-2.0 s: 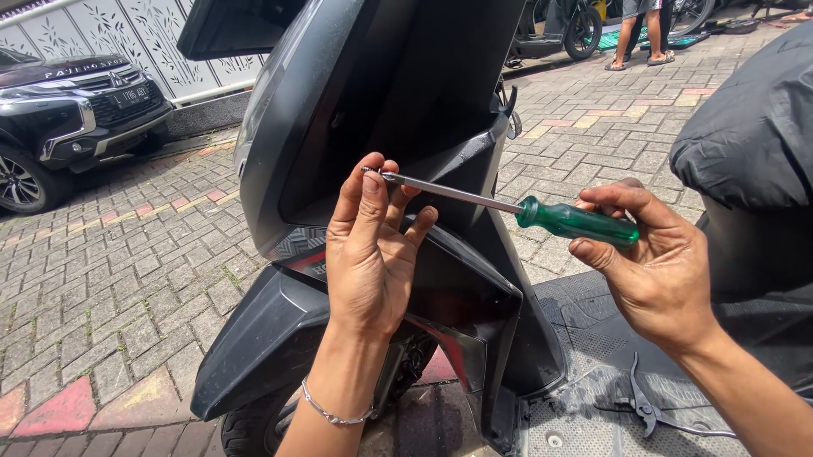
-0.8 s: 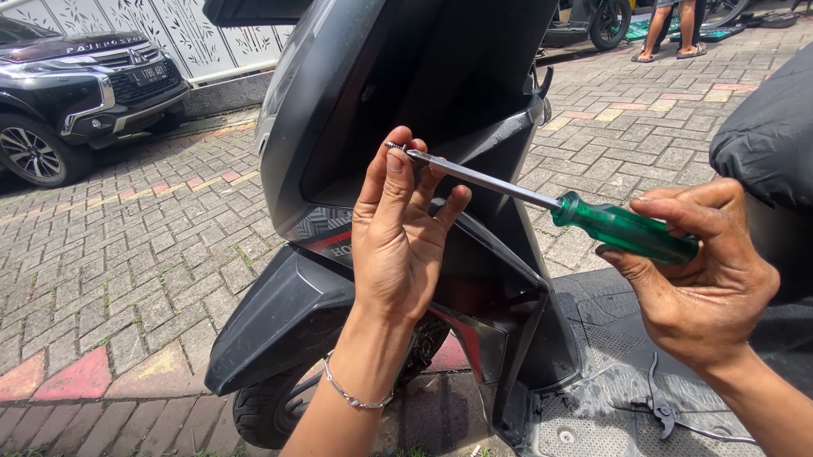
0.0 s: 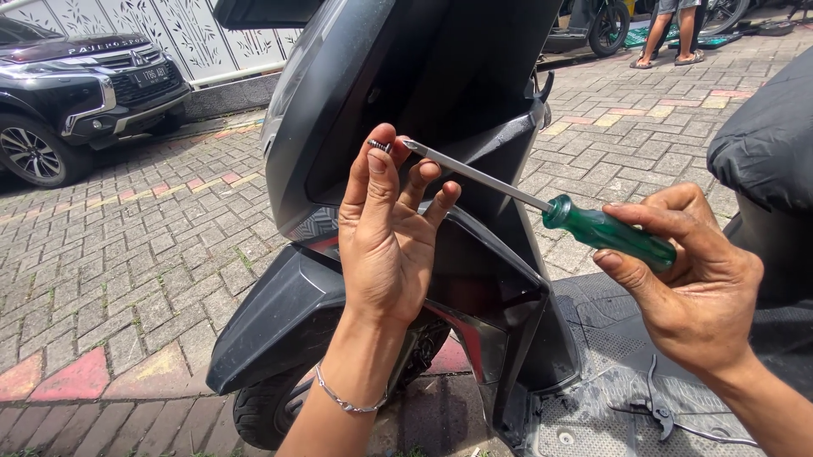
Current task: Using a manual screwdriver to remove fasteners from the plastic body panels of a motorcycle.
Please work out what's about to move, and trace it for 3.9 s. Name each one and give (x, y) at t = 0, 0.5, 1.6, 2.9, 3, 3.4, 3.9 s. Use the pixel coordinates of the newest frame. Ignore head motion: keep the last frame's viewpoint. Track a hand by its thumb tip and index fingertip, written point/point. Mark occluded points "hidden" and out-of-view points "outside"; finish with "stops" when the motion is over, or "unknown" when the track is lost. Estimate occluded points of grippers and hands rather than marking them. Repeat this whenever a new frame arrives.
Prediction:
green-handled screwdriver: (550, 208) (548, 216) (537, 222) (535, 231) stops
small dark screw: (379, 146) (391, 149) (396, 155) stops
left hand: (377, 161)/(388, 130) (389, 164)/(403, 135) (399, 169)/(407, 139) (402, 174)/(411, 147) stops
right hand: (597, 255)/(619, 208) (592, 259)/(611, 215) (596, 245)/(578, 235) (597, 249)/(575, 242) (600, 246)/(578, 242) (606, 246)/(578, 241) (609, 243)/(575, 237)

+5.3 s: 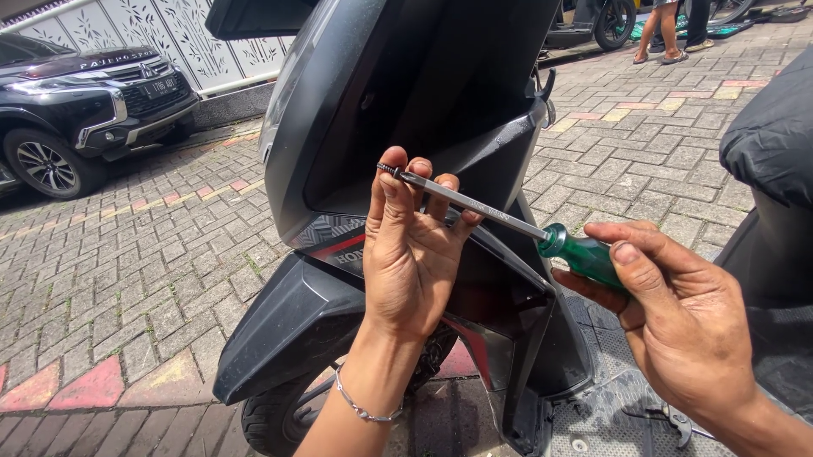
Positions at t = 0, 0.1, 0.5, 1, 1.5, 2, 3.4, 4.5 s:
green-handled screwdriver: (545, 237) (547, 237) (550, 234) (527, 199) (496, 198) (480, 183) (452, 191) (455, 197)
small dark screw: (387, 169) (389, 169) (394, 162) (394, 118) (373, 115) (366, 107) (347, 99) (358, 105)
left hand: (388, 184)/(398, 157) (393, 183)/(402, 157) (395, 176)/(412, 153) (394, 124)/(405, 109) (367, 121)/(380, 103) (362, 116)/(381, 95) (418, 136)/(469, 153) (440, 179)/(462, 186)
right hand: (622, 251)/(596, 241) (621, 251)/(594, 239) (614, 267)/(599, 242) (568, 257)/(562, 203) (531, 260)/(532, 203) (514, 241)/(515, 189) (489, 226)/(481, 266) (499, 266)/(489, 210)

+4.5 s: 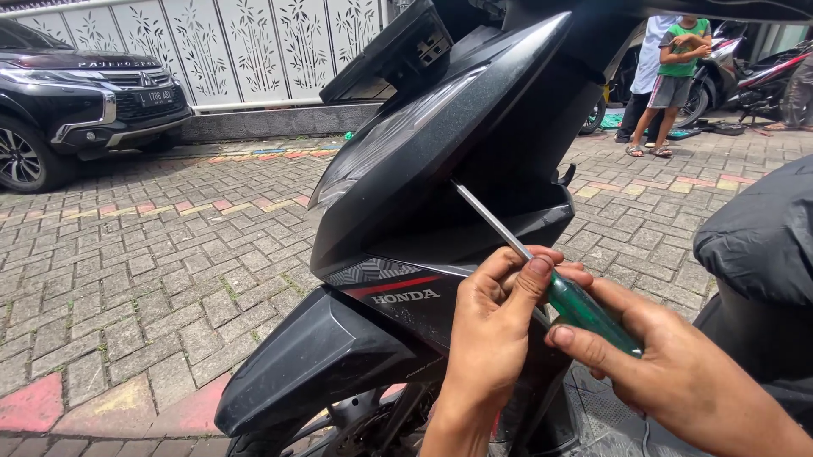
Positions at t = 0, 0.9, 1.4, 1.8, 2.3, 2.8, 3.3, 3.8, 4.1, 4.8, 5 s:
green-handled screwdriver: (539, 268) (535, 266) (525, 272) (533, 262) (523, 264) (530, 268) (527, 259) (530, 257) (532, 256) (529, 265) (525, 259)
left hand: (548, 257)/(560, 263) (568, 259)/(541, 277) (544, 281)/(561, 279) (554, 270)/(534, 285) (558, 259)/(575, 260) (556, 261)/(570, 260) (543, 258)/(564, 253) (548, 254)/(562, 260) (544, 259)/(558, 246) (546, 258)/(554, 259) (529, 257)/(551, 256)
right hand: (567, 326)/(549, 279) (555, 326)/(563, 318) (561, 291)/(548, 334) (553, 323)/(557, 303) (558, 286)/(538, 329) (536, 314)/(538, 290) (557, 274)/(545, 310) (554, 311)/(549, 289) (559, 275)/(542, 312) (537, 309)/(544, 285) (537, 293)/(541, 319)

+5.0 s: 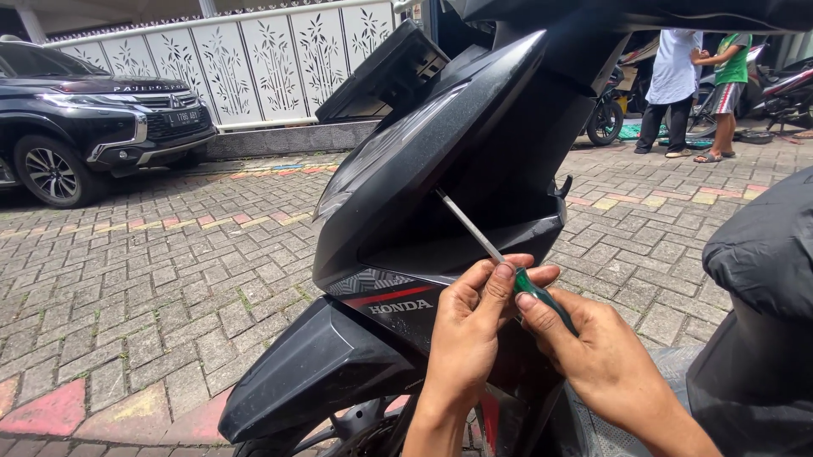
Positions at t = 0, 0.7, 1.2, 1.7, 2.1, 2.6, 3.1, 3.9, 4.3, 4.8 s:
green-handled screwdriver: (509, 269) (510, 270) (511, 265) (520, 267) (521, 269) (522, 268) (535, 266) (519, 266) stops
left hand: (509, 267)/(534, 266) (514, 264)/(532, 271) (429, 202)/(428, 196) (466, 47)/(464, 21) (483, 60)/(499, 35) (489, 71)/(519, 49) (511, 240)/(515, 253) (494, 234)/(522, 233) (492, 239)/(519, 235) (491, 242)/(521, 237)
right hand: (524, 304)/(530, 330) (524, 312)/(538, 344) (520, 303)/(527, 317) (531, 295)/(529, 308) (534, 287)/(527, 322) (542, 272)/(534, 313) (539, 298)/(545, 324) (539, 294)/(540, 294) (543, 282)/(537, 313) (548, 275)/(535, 314)

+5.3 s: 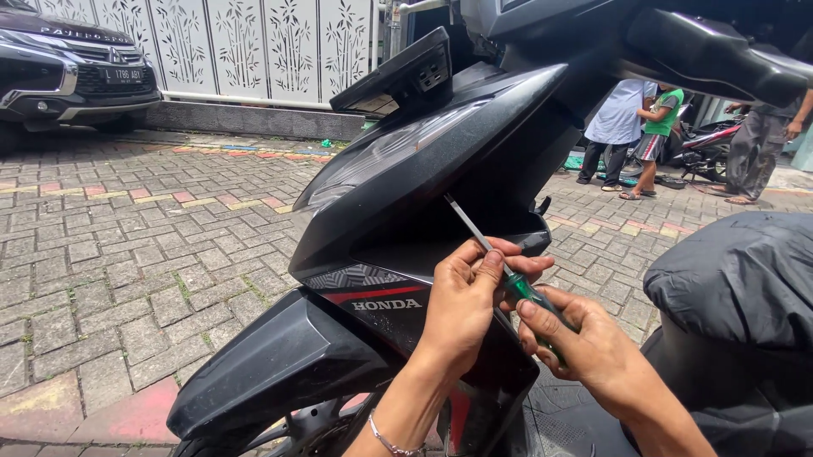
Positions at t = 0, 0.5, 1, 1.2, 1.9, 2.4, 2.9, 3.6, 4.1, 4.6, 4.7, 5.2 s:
green-handled screwdriver: (512, 277) (510, 277) (510, 272) (510, 271) (514, 272) (538, 276) (527, 277) (532, 275) (545, 281) (803, 318) (801, 313) (808, 233)
left hand: (500, 248)/(513, 255) (492, 241)/(507, 243) (491, 251)/(516, 251) (490, 249)/(517, 249) (503, 250)/(530, 251) (516, 254)/(534, 242) (514, 245)/(515, 246) (522, 250)/(527, 245) (546, 272)/(551, 261) outside outside outside
right hand: (518, 308)/(503, 305) (505, 313)/(519, 307) (512, 297)/(513, 299) (514, 293)/(514, 296) (518, 286)/(524, 317) (532, 295)/(539, 318) (537, 322)/(533, 300) (535, 293)/(521, 284) (549, 305)/(549, 315) (782, 289)/(757, 301) (804, 285)/(757, 290) (795, 255)/(753, 246)

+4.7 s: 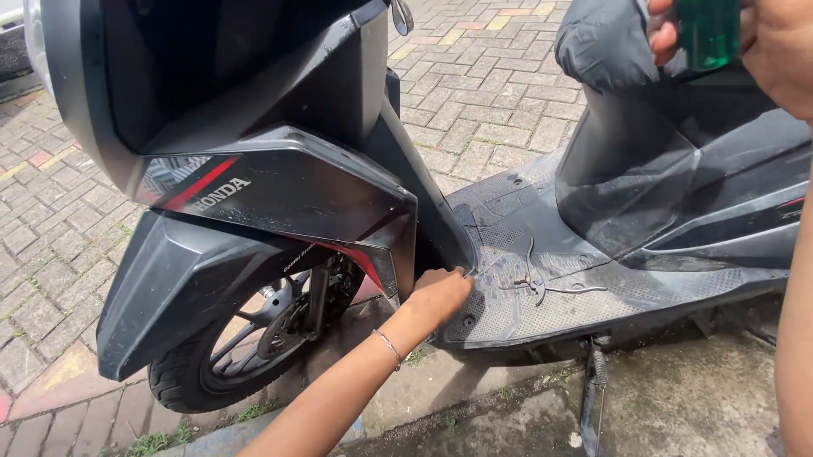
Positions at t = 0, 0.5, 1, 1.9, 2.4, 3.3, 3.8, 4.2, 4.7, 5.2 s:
green-handled screwdriver: (706, 10) outside outside (432, 108) (416, 120) (395, 110) outside outside outside outside
small dark screw: hidden hidden hidden (236, 39) (213, 27) (181, 11) outside outside outside outside
left hand: (445, 299)/(464, 292) (472, 297)/(474, 303) (528, 212)/(532, 199) (242, 61)/(222, 16) (232, 61)/(215, 29) (222, 52)/(196, 11) outside outside outside outside
right hand: outside outside outside (448, 133)/(435, 142) (438, 133)/(457, 173) (400, 132)/(439, 159) (444, 3)/(445, 54) outside outside outside

